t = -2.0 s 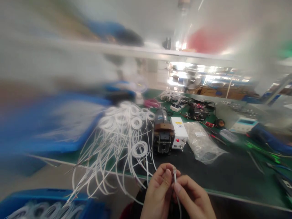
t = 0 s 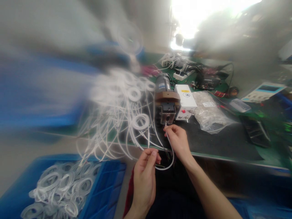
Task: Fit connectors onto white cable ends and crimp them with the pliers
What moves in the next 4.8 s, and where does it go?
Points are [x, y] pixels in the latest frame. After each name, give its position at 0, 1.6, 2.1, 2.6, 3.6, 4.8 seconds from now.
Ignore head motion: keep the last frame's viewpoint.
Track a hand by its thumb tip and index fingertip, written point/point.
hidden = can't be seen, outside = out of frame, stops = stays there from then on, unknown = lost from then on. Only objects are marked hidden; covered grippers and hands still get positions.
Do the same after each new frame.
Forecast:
coiled white cable: [141, 122] hidden hidden hidden [145, 120] [167, 151]
left hand: [157, 151]/[158, 152] [141, 67]/[139, 63] [143, 71]/[141, 67] [138, 105]/[138, 97] [148, 127]/[146, 122] [170, 167]/[170, 162]

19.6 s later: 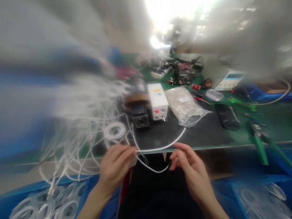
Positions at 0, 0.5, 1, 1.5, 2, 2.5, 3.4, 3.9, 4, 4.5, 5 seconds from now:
coiled white cable: [115, 131] [119, 130] [116, 132] [116, 133] [116, 134] [115, 134] [115, 135] [115, 135] [114, 135] [111, 137] [109, 138]
left hand: [132, 153]/[137, 150] [148, 167]/[154, 157] [169, 161]/[171, 161] [168, 168]/[171, 173] [167, 171]/[172, 176] [170, 171]/[173, 176] [171, 175]/[174, 177] [169, 173]/[173, 176] [168, 173]/[173, 176] [154, 179]/[158, 178] [151, 172]/[153, 170]
right hand: [178, 152]/[173, 146] [171, 161]/[168, 169] [171, 174]/[171, 179] [172, 164]/[172, 162] [172, 165]/[173, 169] [174, 164]/[175, 167] [175, 170]/[176, 177] [172, 180]/[172, 183] [172, 180]/[171, 180] [156, 189]/[150, 194] [161, 178]/[157, 182]

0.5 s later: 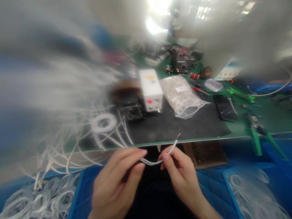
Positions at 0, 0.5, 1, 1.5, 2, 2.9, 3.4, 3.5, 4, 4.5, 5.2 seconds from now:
coiled white cable: [104, 123] [101, 126] [100, 127] [100, 128] [99, 128] [98, 129] [98, 128] [98, 129] [92, 132] stops
left hand: [139, 162]/[145, 153] [162, 156]/[164, 156] [160, 163]/[164, 168] [159, 166]/[164, 171] [162, 166]/[165, 172] [163, 170]/[166, 172] [161, 169]/[166, 171] [160, 168]/[165, 171] [143, 177]/[148, 176] [140, 170]/[142, 168] [146, 158]/[144, 175]
right hand: [165, 155]/[161, 163] [163, 169]/[163, 174] [164, 159]/[164, 158] [165, 160]/[166, 164] [167, 159]/[168, 162] [168, 166]/[169, 173] [165, 176]/[164, 180] [164, 175]/[163, 177] [146, 187]/[139, 193] [153, 174]/[147, 179] [152, 173]/[144, 179]

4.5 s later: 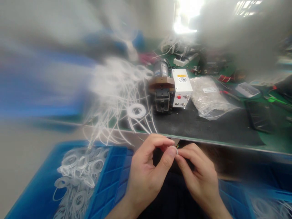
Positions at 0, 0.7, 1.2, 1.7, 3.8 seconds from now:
left hand: [170, 148]/[173, 146] [175, 140]/[173, 153] [170, 149]/[172, 148] [168, 142]/[171, 141] unknown
right hand: [177, 157]/[173, 158] [177, 155]/[170, 157] [176, 155]/[169, 155] [177, 157]/[169, 156] [194, 152]/[190, 151]

